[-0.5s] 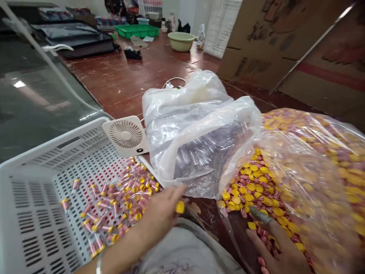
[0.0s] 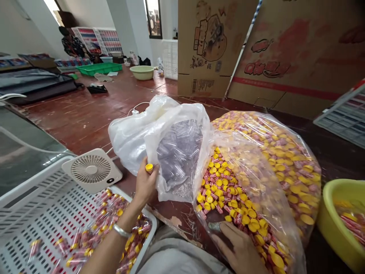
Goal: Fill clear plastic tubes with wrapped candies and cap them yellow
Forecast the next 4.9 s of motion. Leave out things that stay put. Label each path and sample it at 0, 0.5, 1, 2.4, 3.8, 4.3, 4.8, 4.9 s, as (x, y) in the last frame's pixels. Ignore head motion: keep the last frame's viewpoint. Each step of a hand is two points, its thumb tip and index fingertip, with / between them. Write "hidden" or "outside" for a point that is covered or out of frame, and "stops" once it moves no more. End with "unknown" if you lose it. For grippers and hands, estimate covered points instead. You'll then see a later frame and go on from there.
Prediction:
translucent white plastic bag of clear tubes: (164, 145) (161, 152) (165, 149) stops
bunch of yellow-capped candy tubes: (149, 168) (136, 199) (163, 186) (200, 215) (202, 214) (190, 218) hidden hidden
left hand: (159, 163)/(156, 157) (144, 192)/(138, 177) (157, 184)/(162, 184) (220, 225)/(222, 222) (221, 226)/(214, 228) (203, 233)/(200, 230) (119, 230)/(123, 226) (130, 225)/(131, 222)
right hand: (216, 232)/(218, 242) (217, 232)/(216, 236) (218, 220)/(217, 225) (211, 223)/(214, 208) (221, 217)/(220, 208) (197, 249)/(206, 211) (235, 218)/(231, 215) (235, 218)/(232, 218)

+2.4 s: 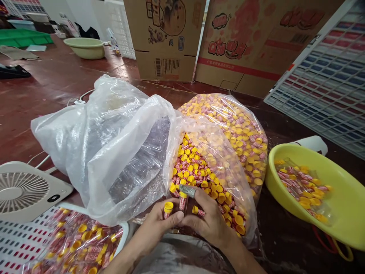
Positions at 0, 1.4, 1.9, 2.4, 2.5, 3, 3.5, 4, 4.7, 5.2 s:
bunch of yellow-capped candy tubes: (168, 209) (169, 208) (159, 215) hidden hidden hidden hidden hidden hidden hidden
bunch of yellow-capped candy tubes: hidden hidden hidden hidden hidden hidden (177, 204) (159, 200) (127, 194) (167, 213)
left hand: (187, 214)/(191, 208) (188, 215)/(183, 217) (172, 227)/(171, 223) (80, 252)/(87, 244) (93, 242)/(95, 238) (138, 186)/(137, 180) (181, 211)/(182, 208) (165, 203)/(167, 200) (134, 193)/(139, 184) (181, 215)/(184, 209)
right hand: (180, 214)/(183, 197) (188, 206)/(187, 196) (170, 242)/(175, 203) (207, 197)/(203, 196) (206, 197)/(203, 199) (199, 201)/(205, 202) (174, 220)/(176, 202) (173, 222)/(179, 192) (191, 198)/(188, 199) (187, 206)/(191, 207)

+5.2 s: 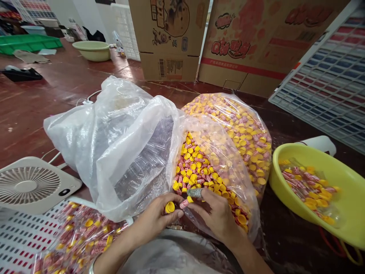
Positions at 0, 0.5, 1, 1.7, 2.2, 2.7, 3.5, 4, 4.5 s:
bunch of yellow-capped candy tubes: (170, 209) (173, 201) (142, 170) (169, 199) (110, 228) hidden hidden hidden hidden
bunch of yellow-capped candy tubes: hidden hidden hidden hidden hidden hidden (183, 194) (178, 202) (129, 176)
left hand: (184, 211)/(186, 205) (188, 211)/(185, 204) (135, 168)/(144, 166) (181, 202)/(177, 205) (129, 229)/(132, 217) unknown
right hand: (189, 201)/(193, 203) (171, 222)/(178, 198) (193, 189)/(192, 188) (172, 223)/(179, 194) (200, 199)/(204, 192) (202, 200)/(200, 200) (190, 194)/(191, 194) (173, 219)/(177, 197) (191, 197)/(191, 194)

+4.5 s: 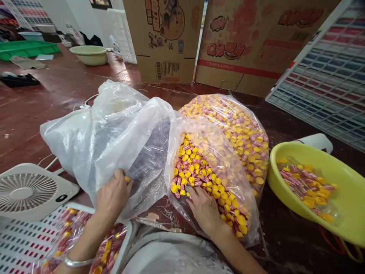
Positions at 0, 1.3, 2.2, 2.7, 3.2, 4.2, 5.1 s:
bunch of yellow-capped candy tubes: (127, 180) (135, 173) (169, 203) hidden hidden hidden hidden
bunch of yellow-capped candy tubes: hidden hidden hidden hidden hidden (172, 210) (136, 179)
left hand: (132, 179)/(123, 178) (139, 174)/(138, 171) (181, 207)/(182, 206) unknown
right hand: (190, 199)/(190, 196) (188, 196)/(187, 194) (171, 225)/(180, 198) (190, 200)/(191, 190) (197, 188)/(190, 190) (165, 226)/(169, 202) (217, 187)/(218, 186)

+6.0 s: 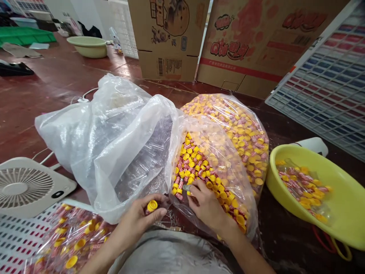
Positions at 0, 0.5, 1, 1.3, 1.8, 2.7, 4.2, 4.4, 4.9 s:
bunch of yellow-capped candy tubes: (152, 207) (173, 211) (175, 213) (158, 217) (171, 203) (177, 207) hidden hidden hidden
bunch of yellow-capped candy tubes: hidden hidden hidden hidden hidden hidden (196, 189) (199, 191) (185, 198)
left hand: (169, 208)/(170, 204) (190, 216)/(188, 214) (184, 214)/(181, 216) (173, 228)/(164, 221) (185, 207)/(179, 203) (190, 212)/(179, 209) (137, 184)/(140, 182) (142, 176)/(143, 173) (188, 208)/(190, 208)
right hand: (191, 196)/(188, 196) (191, 197)/(192, 191) (171, 239)/(178, 210) (181, 196)/(178, 198) (184, 199)/(187, 198) (196, 193)/(197, 187) (203, 188)/(200, 179) (205, 189)/(203, 180) (190, 197)/(186, 191)

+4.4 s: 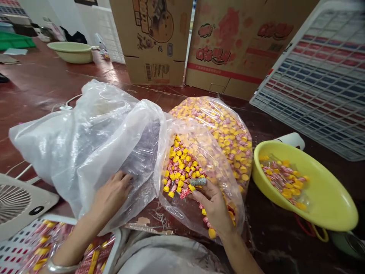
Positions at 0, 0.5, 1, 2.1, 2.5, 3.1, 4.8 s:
bunch of yellow-capped candy tubes: (186, 192) (172, 201) (168, 203) (154, 214) (159, 214) (142, 185) hidden
red wrapped candy with yellow cap: hidden hidden hidden (183, 202) (174, 209) hidden hidden
left hand: (130, 182)/(132, 180) (176, 210)/(179, 210) (176, 207)/(172, 210) (162, 214)/(167, 206) (175, 217)/(176, 213) (145, 187)/(149, 184) unknown
right hand: (192, 189)/(190, 181) (177, 199)/(173, 193) (159, 230)/(164, 199) (187, 204)/(189, 204) (174, 213)/(179, 209) (182, 203)/(184, 187) (199, 200)/(199, 203)

